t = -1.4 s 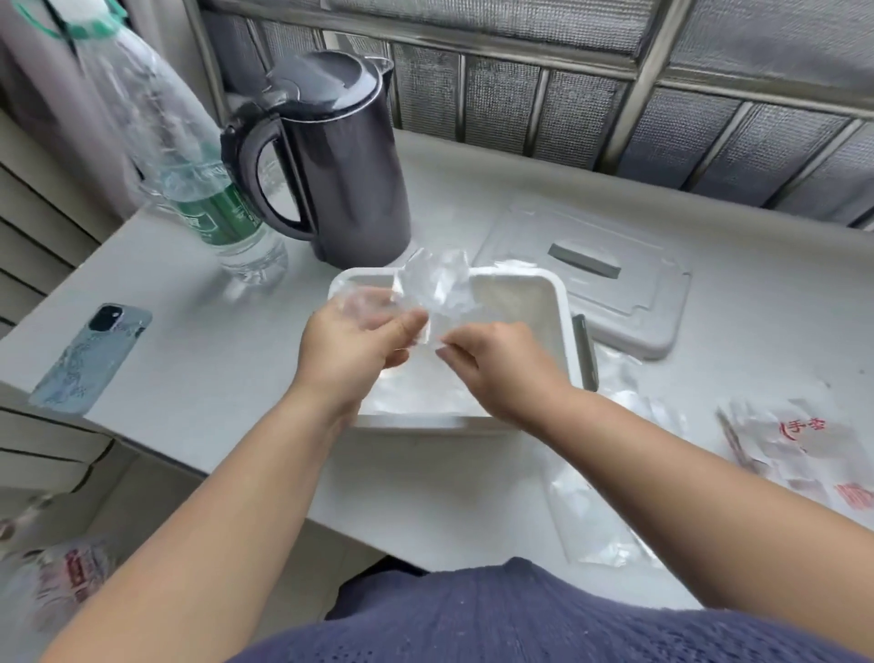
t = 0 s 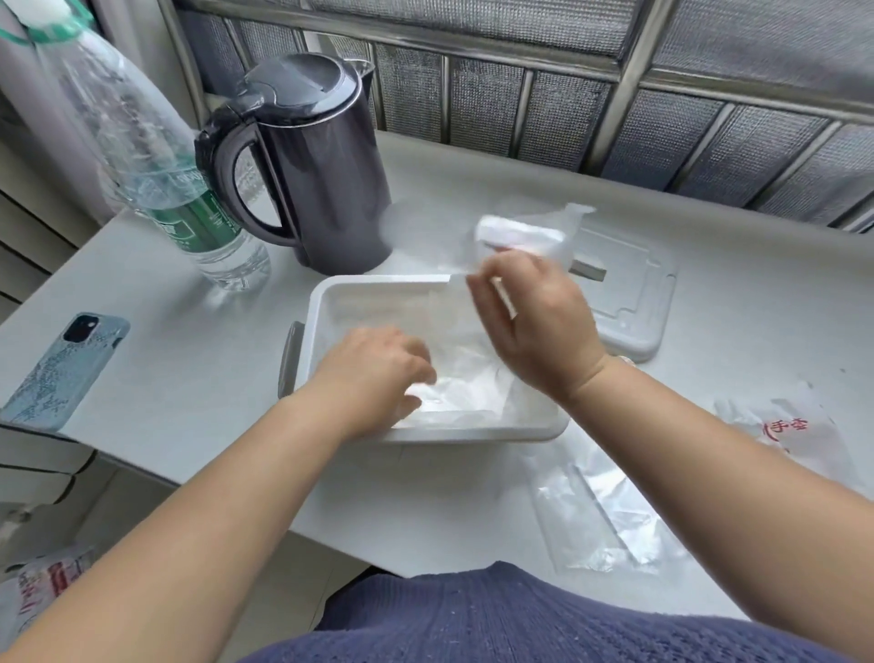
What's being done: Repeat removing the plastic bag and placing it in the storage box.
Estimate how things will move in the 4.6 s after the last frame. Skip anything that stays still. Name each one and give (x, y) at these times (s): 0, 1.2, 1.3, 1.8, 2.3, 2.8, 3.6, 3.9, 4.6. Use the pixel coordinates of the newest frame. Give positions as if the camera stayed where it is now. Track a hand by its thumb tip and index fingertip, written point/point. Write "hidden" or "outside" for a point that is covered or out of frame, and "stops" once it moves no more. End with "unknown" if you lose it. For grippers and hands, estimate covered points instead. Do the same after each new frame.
clear plastic glove: (494, 235) (431, 371) (432, 395) (445, 377) (445, 377) (445, 377) hidden hidden hidden
clear plastic glove: (580, 509) (580, 509) (580, 509) (580, 509) (595, 451) (673, 422) (419, 309) (404, 317) (410, 362)
left hand: (420, 406)/(435, 377) (363, 349)/(377, 326) (418, 360)/(431, 350) (416, 336)/(413, 324) (608, 540)/(599, 485) (636, 398)/(646, 407) (387, 335)/(398, 346) (384, 352)/(343, 292) (371, 336)/(368, 360)
right hand: (472, 265)/(480, 278) (444, 410)/(440, 350) (439, 416)/(434, 352) (468, 334)/(459, 322) (597, 492)/(596, 442) (728, 392)/(713, 417) (449, 328)/(445, 288) (436, 369)/(415, 332) (424, 344)/(456, 295)

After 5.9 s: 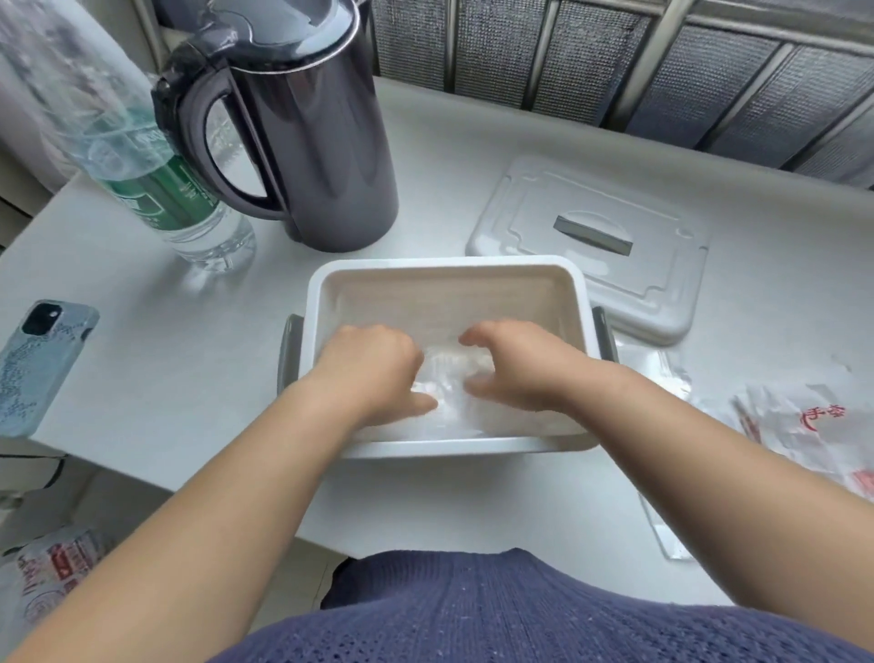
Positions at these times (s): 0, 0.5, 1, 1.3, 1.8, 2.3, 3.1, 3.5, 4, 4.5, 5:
clear plastic glove: (445, 380) (464, 379) (464, 379) (464, 379) (464, 379) (464, 379) hidden hidden hidden hidden hidden
clear plastic glove: (655, 369) (655, 369) (655, 369) (649, 395) (689, 408) (632, 397) (506, 305) (430, 303) (438, 383) (445, 385) (444, 377)
stack of clear plastic gloves: (669, 526) (696, 517) (683, 470) (710, 489) (727, 544) (720, 503) (708, 441) (708, 441) (708, 441) (708, 441) (693, 452)
left hand: (437, 384)/(407, 375) (677, 465)/(679, 464) (652, 494)/(636, 465) (640, 450)/(636, 449) (655, 469)/(662, 473) (612, 464)/(603, 439) (472, 334)/(461, 310) (392, 343)/(359, 333) (431, 417)/(428, 370) (438, 375)/(425, 374) (697, 554)/(686, 515)
right hand: (464, 375)/(456, 328) (674, 447)/(645, 414) (702, 481)/(676, 437) (696, 434)/(684, 416) (737, 362)/(700, 357) (737, 393)/(701, 406) (557, 356)/(632, 255) (509, 335)/(514, 279) (499, 330)/(496, 284) (469, 370)/(452, 334) (721, 481)/(693, 448)

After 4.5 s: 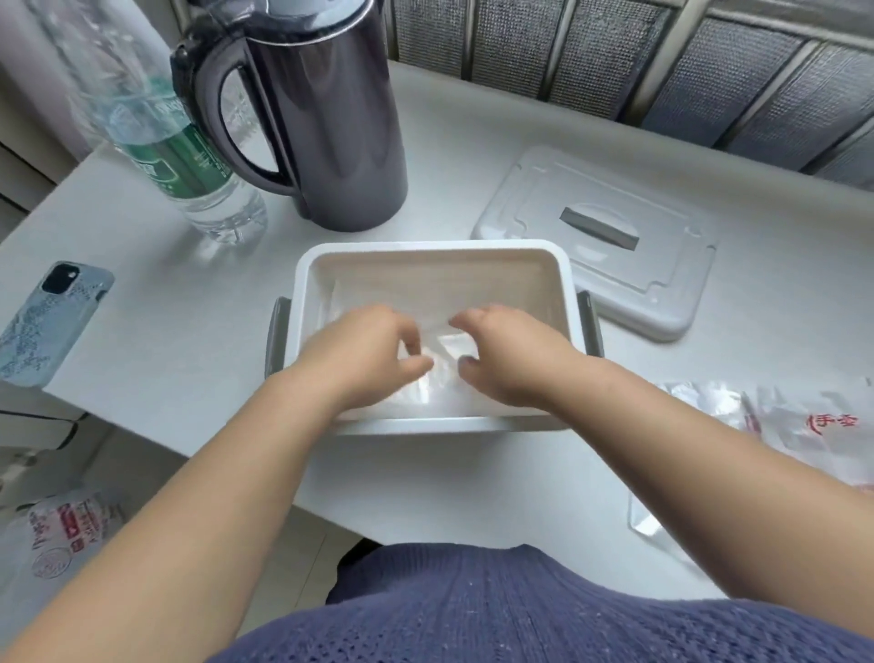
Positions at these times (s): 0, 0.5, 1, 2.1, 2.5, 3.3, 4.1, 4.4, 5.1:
clear plastic glove: hidden (687, 435) (685, 466) (694, 458) (705, 472) (710, 387) (433, 310) (384, 317) (437, 364)
stack of clear plastic gloves: (703, 424) (684, 449) (690, 475) (702, 477) (704, 481) (691, 539) stops
left hand: (431, 352)/(418, 351) (677, 545)/(670, 507) (654, 478)/(644, 489) (698, 563)/(678, 523) (686, 505)/(678, 514) (637, 311)/(672, 333) (441, 331)/(383, 225) (307, 255)/(322, 249) (422, 354)/(420, 325)
right hand: (461, 349)/(448, 315) (709, 478)/(685, 444) (734, 469)/(715, 446) (718, 469)/(704, 490) (698, 507)/(684, 482) (718, 479)/(692, 414) (465, 308)/(418, 252) (491, 307)/(437, 275) (464, 334)/(452, 311)

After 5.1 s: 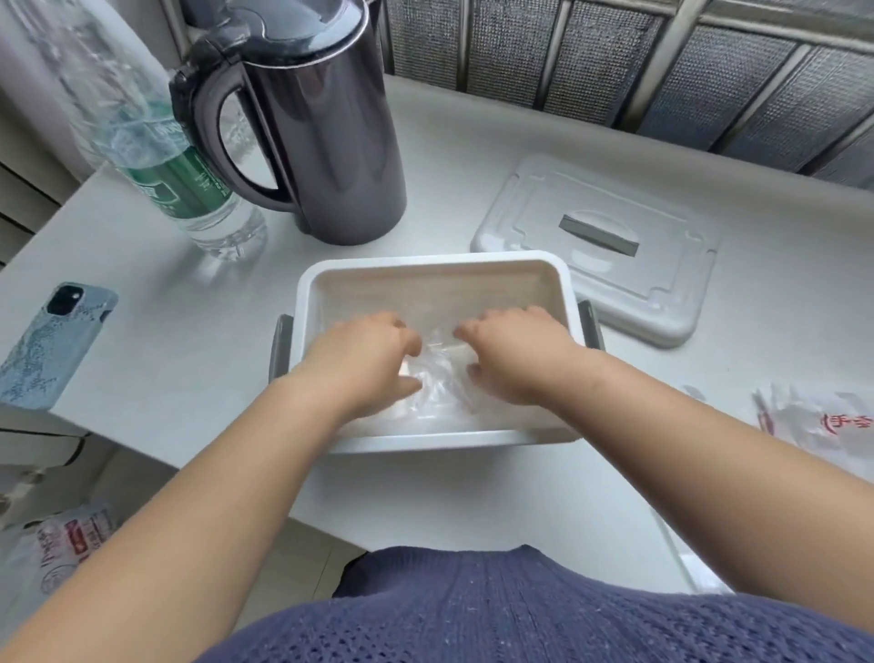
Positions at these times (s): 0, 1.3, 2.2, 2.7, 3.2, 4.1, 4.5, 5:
clear plastic glove: hidden (734, 474) (503, 353) (408, 356) (441, 383) (445, 370) stops
clear plastic glove: hidden hidden hidden hidden hidden (605, 398) (599, 415) (661, 444)
stack of clear plastic gloves: (696, 561) (703, 442) (592, 475) (592, 475) (592, 475) (592, 475) (614, 427) (630, 436)
left hand: (425, 367)/(421, 338) (678, 452)/(682, 476) (405, 314)/(429, 311) (293, 334)/(198, 269) (426, 396)/(427, 365) (634, 479)/(652, 468) (593, 480)/(583, 483) (684, 434)/(688, 440)
right hand: (465, 346)/(453, 322) (728, 412)/(708, 438) (510, 418)/(533, 330) (488, 324)/(453, 326) (471, 341)/(451, 349) (627, 426)/(607, 402) (658, 467)/(643, 452) (627, 491)/(620, 433)

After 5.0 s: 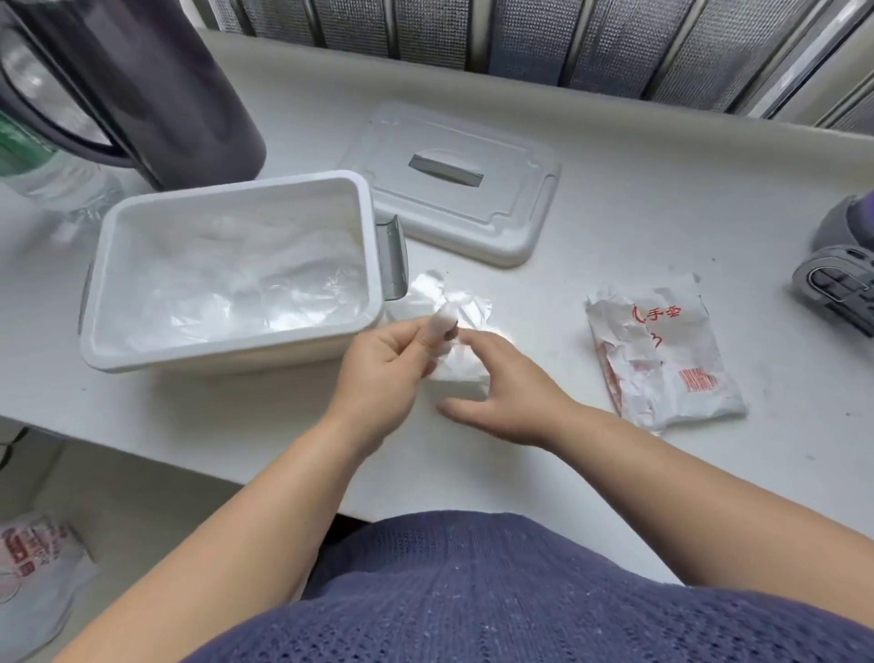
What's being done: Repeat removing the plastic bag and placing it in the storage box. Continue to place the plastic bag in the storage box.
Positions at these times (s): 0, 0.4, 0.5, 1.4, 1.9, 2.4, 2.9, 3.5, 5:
clear plastic glove: (448, 332) (352, 208) (314, 208) (257, 266) (258, 300) (259, 280) (259, 280) (259, 280) hidden
clear plastic glove: hidden hidden hidden hidden hidden hidden (463, 322) (473, 313) (289, 301)
stack of clear plastic gloves: (453, 342) (457, 300) (446, 298) (446, 298) (446, 298) (446, 298) (463, 325) (478, 293) (439, 273)
left hand: (447, 312)/(463, 322) (234, 157)/(275, 145) (191, 173)/(219, 157) (251, 292)/(274, 282) (254, 309)/(252, 270) (276, 234)/(284, 211) (450, 393)/(449, 392) (478, 321)/(483, 324) (233, 316)/(245, 307)
right hand: (444, 389)/(448, 342) (483, 336)/(473, 271) (431, 257)/(416, 231) (310, 273)/(307, 270) (282, 285)/(293, 270) (335, 212)/(324, 205) (505, 374)/(493, 368) (464, 364)/(473, 315) (289, 280)/(308, 296)

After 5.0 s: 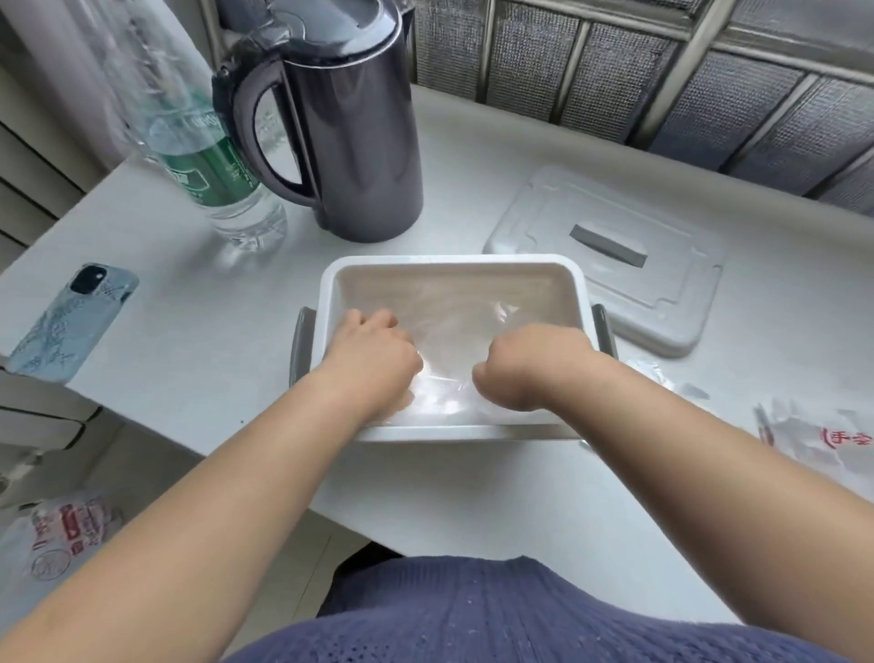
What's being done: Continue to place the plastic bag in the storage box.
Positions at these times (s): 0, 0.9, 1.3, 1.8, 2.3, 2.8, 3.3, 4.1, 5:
clear plastic glove: (451, 362) (384, 346) (384, 346) (384, 346) (384, 346) hidden hidden hidden hidden
clear plastic glove: hidden (691, 454) (675, 426) (690, 430) (740, 428) (679, 328) (472, 305) (438, 374) (458, 366)
stack of clear plastic gloves: (662, 383) (662, 383) (657, 426) (648, 419) (697, 408) (672, 373) (600, 467) (600, 467) (604, 412)
left hand: (407, 374)/(410, 363) (610, 349)/(626, 326) (684, 513)/(653, 453) (635, 495)/(632, 507) (686, 440)/(688, 449) (590, 316)/(597, 326) (403, 290)/(380, 279) (425, 397)/(437, 351) (627, 519)/(623, 492)
right hand: (484, 355)/(496, 372) (665, 344)/(641, 327) (690, 487)/(658, 459) (713, 465)/(683, 446) (714, 450)/(702, 437) (708, 442)/(694, 346) (518, 318)/(491, 303) (456, 352)/(458, 323) (628, 473)/(609, 441)

